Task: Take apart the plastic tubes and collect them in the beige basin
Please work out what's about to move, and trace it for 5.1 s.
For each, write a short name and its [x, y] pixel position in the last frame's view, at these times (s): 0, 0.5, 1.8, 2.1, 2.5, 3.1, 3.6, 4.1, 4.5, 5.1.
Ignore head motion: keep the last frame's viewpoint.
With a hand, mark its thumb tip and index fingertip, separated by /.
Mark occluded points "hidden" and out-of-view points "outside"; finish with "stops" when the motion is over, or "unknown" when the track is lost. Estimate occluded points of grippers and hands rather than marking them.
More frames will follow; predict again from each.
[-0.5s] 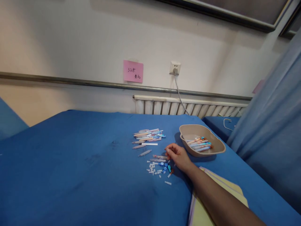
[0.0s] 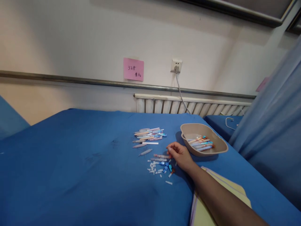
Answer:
thin white pen refill: hidden hidden hidden hidden hidden [160, 146] [163, 145] [160, 149] [159, 150] [156, 152]
right hand: [168, 148]/[167, 150] [168, 148]/[169, 149] [166, 149]/[163, 148] [154, 148]/[152, 145] [156, 149]/[155, 146] [164, 146]/[163, 150] [165, 145]/[165, 148] [163, 149]/[163, 151] [162, 150]/[162, 152] [161, 152]/[160, 154]

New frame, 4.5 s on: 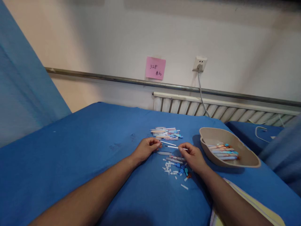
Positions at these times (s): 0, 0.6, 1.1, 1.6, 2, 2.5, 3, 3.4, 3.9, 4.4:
translucent grey pen grip section: [164, 153] [164, 153] [166, 153] [165, 146] [162, 137] [163, 136] [160, 135] [160, 137] [160, 139] [162, 142]
thin white pen refill: [175, 148] [173, 149] [174, 150] [179, 142] [180, 140] [180, 140] [178, 142] [177, 143] [175, 145] [175, 147]
left hand: [162, 145]/[161, 145] [164, 148]/[164, 148] [167, 150]/[166, 142] [166, 148]/[167, 147] [162, 142]/[164, 138] [162, 142]/[163, 139] [160, 136]/[159, 141] [159, 136]/[159, 141] [160, 137]/[158, 143] [161, 139]/[161, 144]

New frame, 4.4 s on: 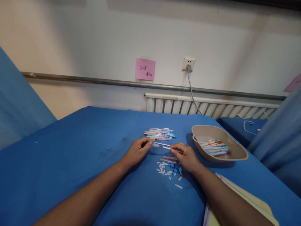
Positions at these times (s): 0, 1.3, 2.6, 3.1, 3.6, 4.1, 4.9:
translucent grey pen grip section: [155, 145] [170, 169] [155, 149] stops
patterned pen barrel: [168, 161] [168, 161] [168, 161] [168, 161] [166, 160] [165, 160] [174, 141]
thin white pen refill: [168, 148] [179, 163] [157, 138] [158, 138] [157, 138] [158, 140] [161, 142]
left hand: [154, 142]/[153, 147] [173, 176]/[175, 175] [159, 147]/[158, 147] stops
right hand: [172, 150]/[169, 151] [187, 136]/[170, 141] [176, 163]/[176, 163] [175, 162]/[174, 162] [172, 162]/[171, 159] [170, 163]/[167, 159] [180, 140]/[177, 142]

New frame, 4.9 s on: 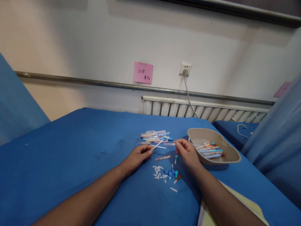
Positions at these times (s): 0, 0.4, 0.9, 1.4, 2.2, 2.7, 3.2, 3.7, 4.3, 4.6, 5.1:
translucent grey pen grip section: [152, 150] [152, 151] [152, 152] [152, 154] [154, 157] [154, 155] [152, 153] [153, 151] [157, 151] stops
patterned pen barrel: [170, 144] [172, 143] [173, 144] [173, 148] [166, 154] [167, 153] [166, 152] [168, 151] stops
thin white pen refill: [158, 145] [159, 147] [160, 148] [161, 151] hidden hidden hidden hidden hidden hidden hidden
left hand: [155, 152]/[156, 152] [156, 153]/[157, 154] [156, 153]/[158, 154] [156, 155]/[159, 155] [157, 158]/[159, 159] [155, 149]/[154, 159] [158, 156]/[154, 151] [157, 153]/[154, 148] [156, 151]/[153, 153] [156, 148]/[155, 154] [156, 148]/[155, 154]
right hand: [176, 143]/[173, 145] [179, 141]/[176, 144] [179, 142]/[177, 144] [175, 145]/[173, 147] [169, 154]/[166, 153] [169, 153]/[166, 152] [168, 152]/[166, 152] [169, 152]/[167, 151] stops

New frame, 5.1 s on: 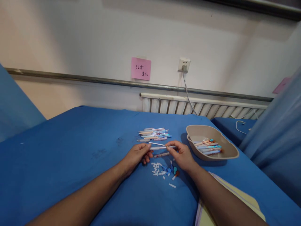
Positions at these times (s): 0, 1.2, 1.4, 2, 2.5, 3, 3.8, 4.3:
translucent grey pen grip section: [154, 149] [156, 148] [158, 148] [203, 134] [199, 140] [195, 138] stops
patterned pen barrel: [167, 148] [170, 146] [172, 144] [218, 130] [209, 138] [207, 138] stops
thin white pen refill: [157, 144] [157, 144] [157, 144] [157, 144] [157, 144] [157, 144] [157, 144] [155, 151]
left hand: [154, 145]/[153, 151] [154, 147]/[153, 149] [156, 149]/[153, 149] [154, 148]/[153, 147] [155, 150]/[154, 149] [153, 148]/[152, 147] [149, 147]/[153, 142] [149, 151]/[153, 148]
right hand: [168, 148]/[166, 147] [168, 148]/[167, 147] [167, 145]/[168, 143] [217, 127]/[217, 124] [210, 137]/[212, 136] [204, 129]/[203, 129] [163, 159]/[159, 158] [166, 157]/[163, 155]

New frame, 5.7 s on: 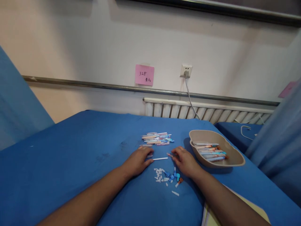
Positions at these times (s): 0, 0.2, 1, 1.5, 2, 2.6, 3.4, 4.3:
thin white pen refill: [160, 159] [159, 156] [160, 150] [170, 153] [171, 152] [166, 164] [170, 159] [169, 159]
translucent grey pen grip section: hidden hidden hidden [158, 161] [158, 161] [155, 169] [160, 162] [161, 163]
left hand: [153, 161]/[155, 154] [152, 159]/[153, 159] [153, 156]/[156, 156] [162, 159]/[161, 158] [161, 159]/[161, 157] [164, 161]/[162, 157] [160, 158]/[160, 163] [161, 160]/[160, 163]
right hand: [174, 157]/[171, 154] [173, 159]/[169, 156] [170, 156]/[168, 153] [175, 148]/[176, 151] [176, 147]/[176, 150] [164, 165]/[163, 169] [170, 157]/[170, 165] [172, 154]/[172, 165]

